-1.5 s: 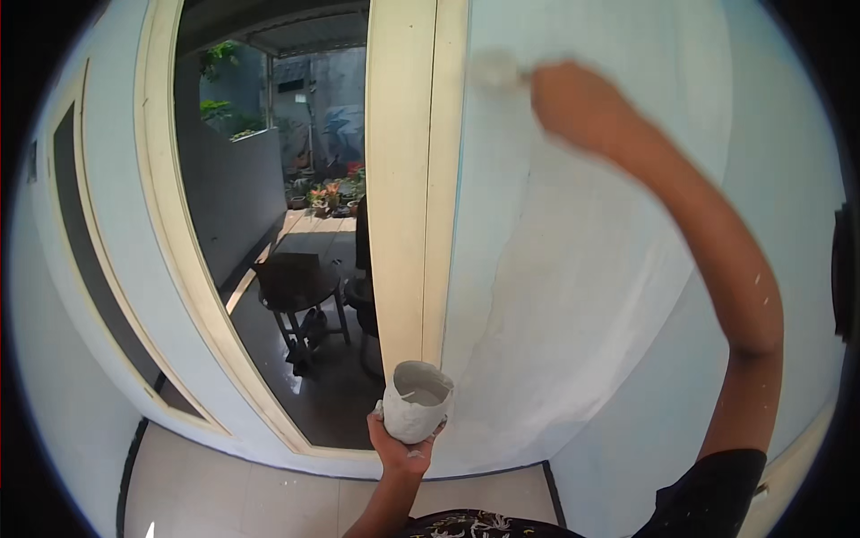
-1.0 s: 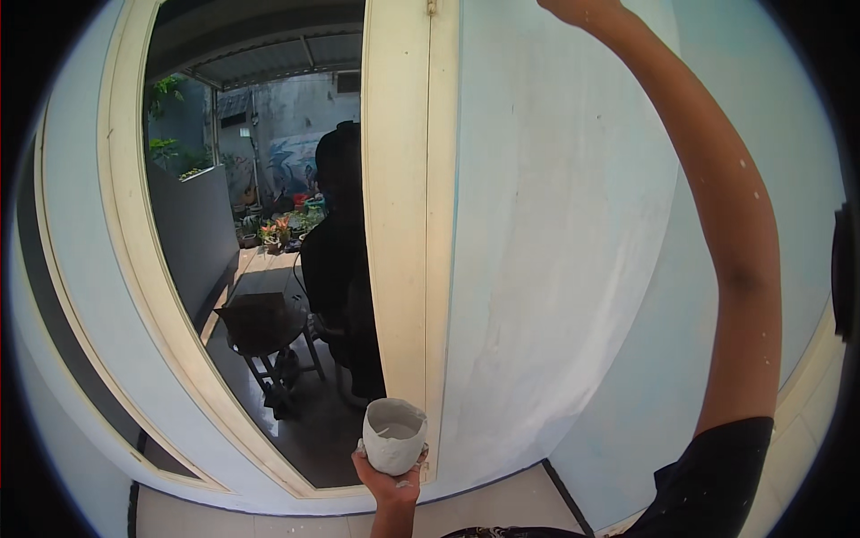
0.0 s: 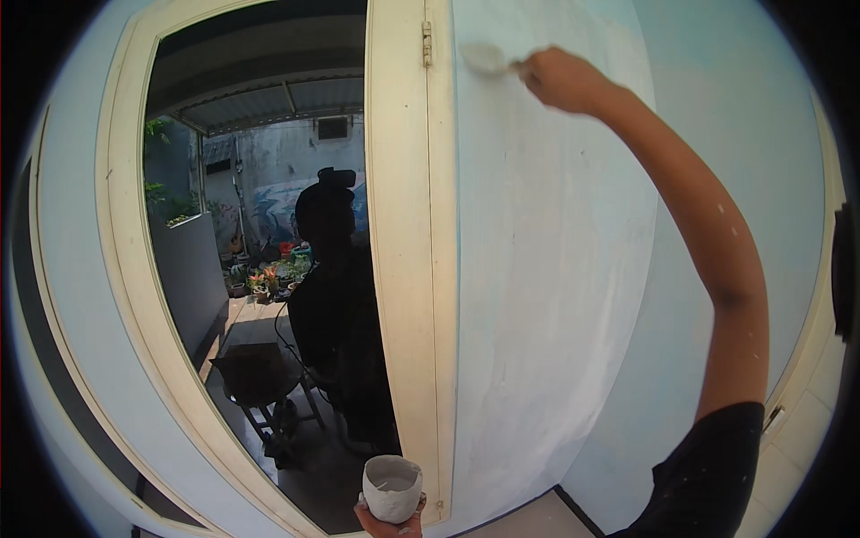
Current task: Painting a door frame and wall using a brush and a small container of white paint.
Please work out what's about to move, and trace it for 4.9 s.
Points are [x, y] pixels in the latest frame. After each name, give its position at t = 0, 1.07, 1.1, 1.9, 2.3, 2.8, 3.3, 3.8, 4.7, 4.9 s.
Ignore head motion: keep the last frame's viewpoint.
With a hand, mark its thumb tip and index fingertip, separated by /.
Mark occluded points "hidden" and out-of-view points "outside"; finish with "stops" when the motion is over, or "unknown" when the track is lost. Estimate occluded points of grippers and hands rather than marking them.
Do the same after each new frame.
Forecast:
small white paint container: [392, 488] [402, 484] [404, 485] [387, 496] [389, 490] [401, 495] [405, 506] [402, 512] [405, 509] [419, 506]
wooden-handled paintbrush: [496, 63] [493, 299] [492, 315] [499, 170] [493, 289] [480, 356] [467, 409] [471, 452] [475, 511] [477, 450]
left hand: [411, 501]/[369, 486] [370, 495]/[390, 477] [372, 495]/[391, 477] [356, 506]/[379, 487] [356, 500]/[377, 478] [365, 502]/[391, 481] [369, 512]/[395, 493] [369, 519]/[393, 499] [366, 518]/[392, 495] [373, 518]/[402, 491]
right hand: [531, 74]/[529, 75] [540, 299]/[523, 286] [536, 331]/[518, 318] [547, 208]/[527, 183] [533, 282]/[519, 273] [516, 116]/[514, 109] [501, 414]/[491, 411] [521, 123]/[521, 111] [497, 519]/[495, 526] [516, 457]/[506, 462]

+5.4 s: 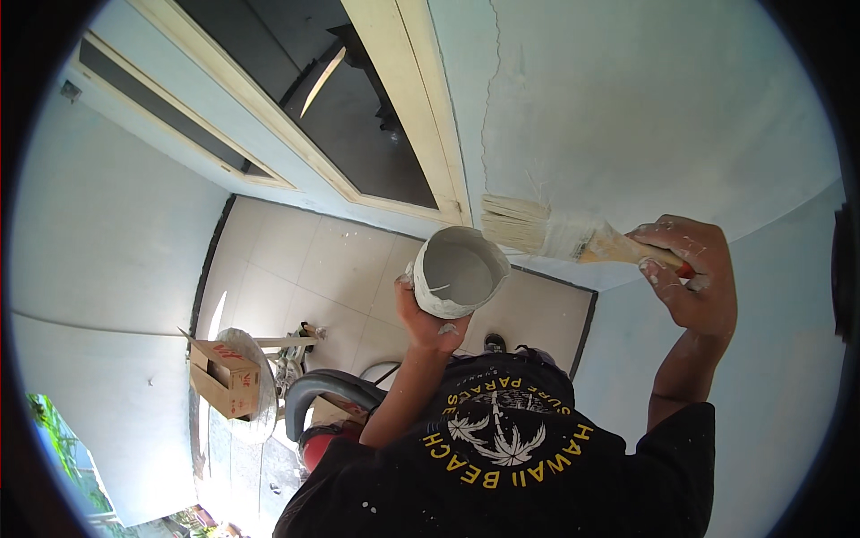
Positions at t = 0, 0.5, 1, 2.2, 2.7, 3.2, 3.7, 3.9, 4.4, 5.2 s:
small white paint container: [458, 272] [442, 268] [441, 273] [443, 266] [413, 267] [399, 272] [409, 260] stops
wooden-handled paintbrush: [575, 239] [489, 258] [445, 253] [563, 213] [533, 276] [518, 267] [526, 262] [571, 244] [520, 278] [593, 236]
left hand: [408, 272]/[444, 244] [403, 293]/[429, 249] [391, 266]/[425, 234] [400, 269]/[446, 247] [391, 270]/[430, 250] [379, 269]/[413, 254] [389, 251]/[423, 245] [401, 253]/[438, 250] [400, 255]/[435, 254] [392, 258]/[430, 252]
right hand: [650, 268]/[637, 236] [631, 262]/[618, 232] [596, 233]/[587, 219] [628, 233]/[617, 221] [530, 294]/[526, 290] [514, 276]/[509, 277] [521, 274]/[517, 274] [565, 265]/[558, 262] [521, 278]/[515, 285] [587, 257]/[576, 263]

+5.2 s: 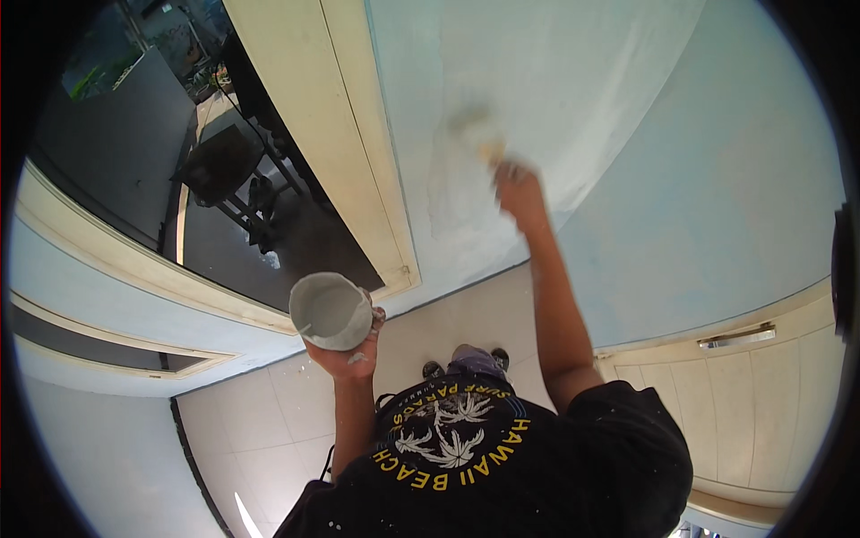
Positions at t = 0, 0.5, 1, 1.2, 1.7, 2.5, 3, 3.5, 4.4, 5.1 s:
wooden-handled paintbrush: [485, 141] [483, 215] [466, 241] [506, 110] [514, 146] [485, 223] [457, 186] [472, 165] [456, 197] [537, 85]
left hand: [303, 321]/[337, 287] [310, 307]/[346, 272] [300, 315]/[337, 276] [298, 317]/[333, 278] [296, 318]/[330, 279] [302, 308]/[339, 272] [296, 323]/[326, 287] [293, 323]/[323, 284] [299, 316]/[332, 276] [303, 307]/[344, 267]
right hand: [497, 164]/[494, 181] [487, 224]/[487, 239] [469, 249]/[468, 263] [511, 139]/[498, 159] [500, 179]/[492, 192] [486, 231]/[488, 243] [467, 206]/[465, 224] [476, 196]/[476, 220] [459, 213]/[457, 215] [537, 125]/[524, 140]

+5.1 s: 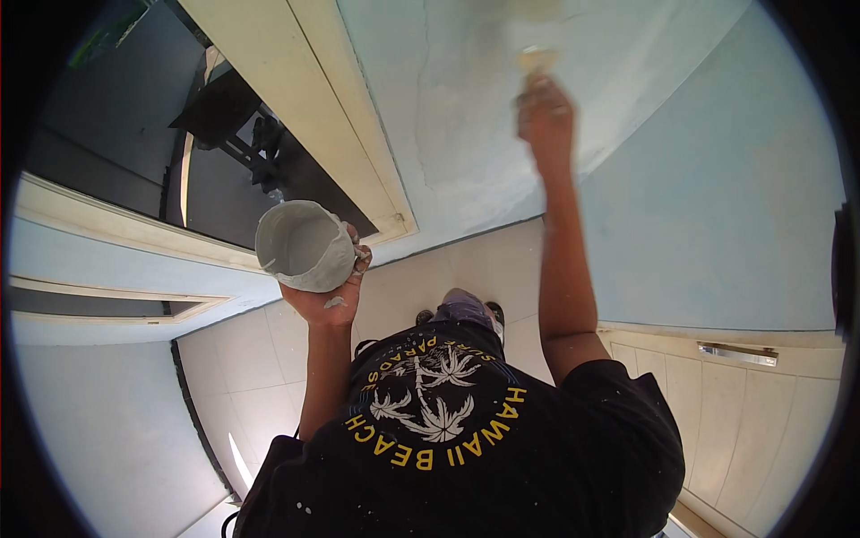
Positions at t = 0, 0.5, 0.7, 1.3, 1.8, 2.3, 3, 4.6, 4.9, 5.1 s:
small white paint container: [306, 246] [329, 247] [366, 234] [424, 303] [448, 324] [441, 345] [458, 353] [424, 272] [428, 262] [402, 266]
wooden-handled paintbrush: [536, 43] [457, 133] [474, 57] [503, 89] [491, 196] [485, 188] [481, 179] [579, 121] [483, 257] [517, 145]
left hand: [278, 255]/[320, 217] [304, 266]/[346, 214] [339, 256]/[383, 201] [402, 332]/[415, 272] [425, 362]/[430, 298] [426, 374]/[430, 313] [442, 390]/[439, 332] [406, 280]/[441, 252] [410, 267]/[444, 247] [388, 270]/[417, 247]
right hand: [532, 83]/[518, 97] [469, 149]/[472, 167] [484, 104]/[482, 124] [522, 119]/[522, 144] [486, 193]/[488, 210] [491, 192]/[493, 206] [491, 194]/[491, 204] [565, 158]/[547, 165] [475, 266]/[479, 266] [512, 186]/[511, 175]

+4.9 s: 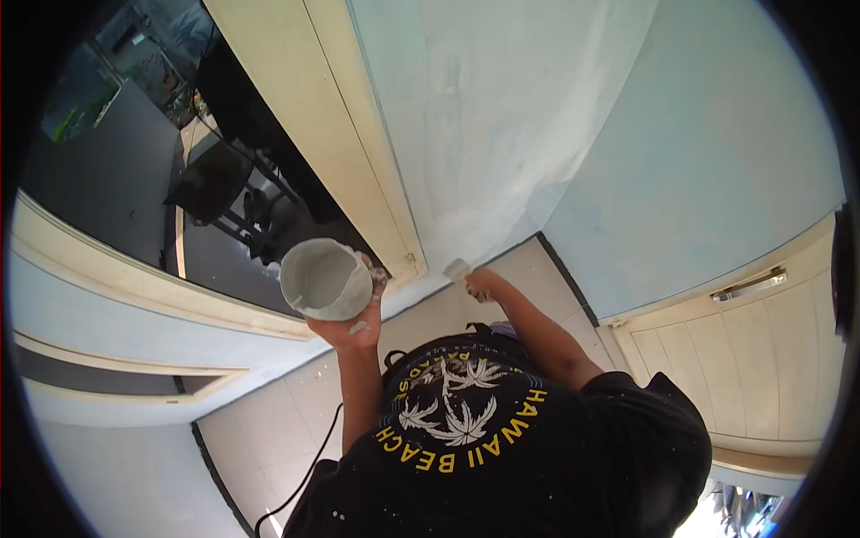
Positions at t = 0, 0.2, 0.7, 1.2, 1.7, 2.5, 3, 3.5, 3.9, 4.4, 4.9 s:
small white paint container: [325, 280] [309, 298] [324, 313] [321, 337] [320, 339] [375, 311] [468, 292] [495, 312] [528, 265] [602, 210] [614, 204]
wooden-handled paintbrush: [462, 274] [393, 99] [424, 215] [443, 266] [446, 169] [480, 257] [443, 9] outside [604, 110] [800, 152] hidden
left hand: [302, 292]/[343, 253] [290, 307]/[322, 270] [298, 322]/[326, 285] [299, 347]/[325, 314] [299, 348]/[328, 314] [349, 323]/[387, 280] [435, 318]/[460, 266] [472, 341]/[485, 284] [492, 307]/[508, 250] [534, 257]/[547, 189] [539, 239]/[560, 172]
right hand: [454, 287]/[463, 287] [415, 149]/[412, 140] [434, 228]/[437, 243] [444, 251]/[445, 267] [458, 181]/[451, 203] [474, 244]/[480, 259] [468, 54]/[464, 77] [513, 11]/[501, 28] [651, 125]/[626, 126] unknown

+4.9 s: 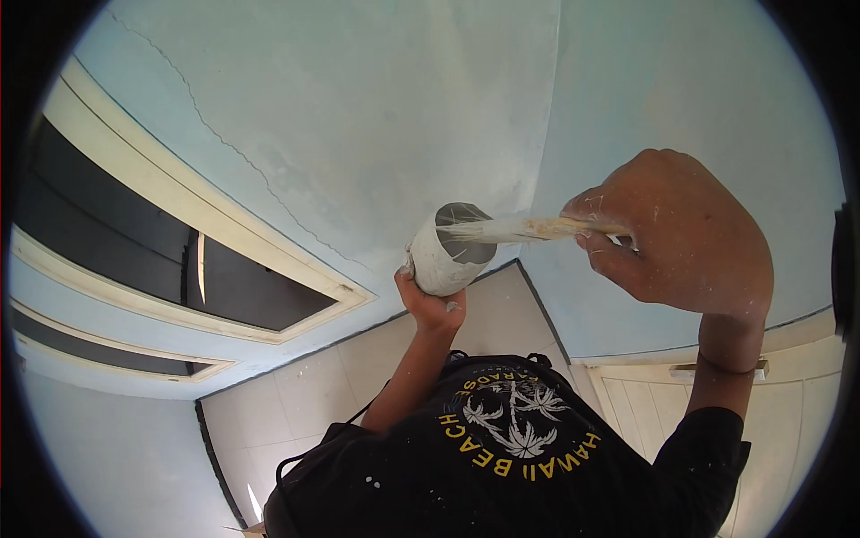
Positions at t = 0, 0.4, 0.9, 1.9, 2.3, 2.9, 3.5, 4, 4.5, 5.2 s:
small white paint container: [451, 249] [456, 256] [456, 254] [449, 249] [443, 251] [443, 259] [410, 287] [390, 306] [385, 306] [393, 299]
wooden-handled paintbrush: [515, 230] [486, 254] [483, 231] [474, 232] [479, 238] [491, 246] [484, 253] [434, 222] [448, 232] [464, 254]
left hand: [399, 262]/[425, 229] [404, 264]/[429, 235] [410, 260]/[432, 232] [411, 264]/[424, 233] [407, 269]/[416, 238] [407, 271]/[419, 243] [390, 309]/[393, 289] [375, 323]/[375, 305] [366, 317]/[371, 301] [370, 309]/[377, 293]
right hand: [604, 241]/[590, 215] [557, 256]/[548, 240] [558, 222]/[551, 206] [515, 265]/[513, 239] [516, 279]/[513, 251] [525, 282]/[524, 258] [498, 272]/[490, 267] [443, 239]/[436, 235] [455, 246]/[449, 244] [477, 265]/[473, 270]

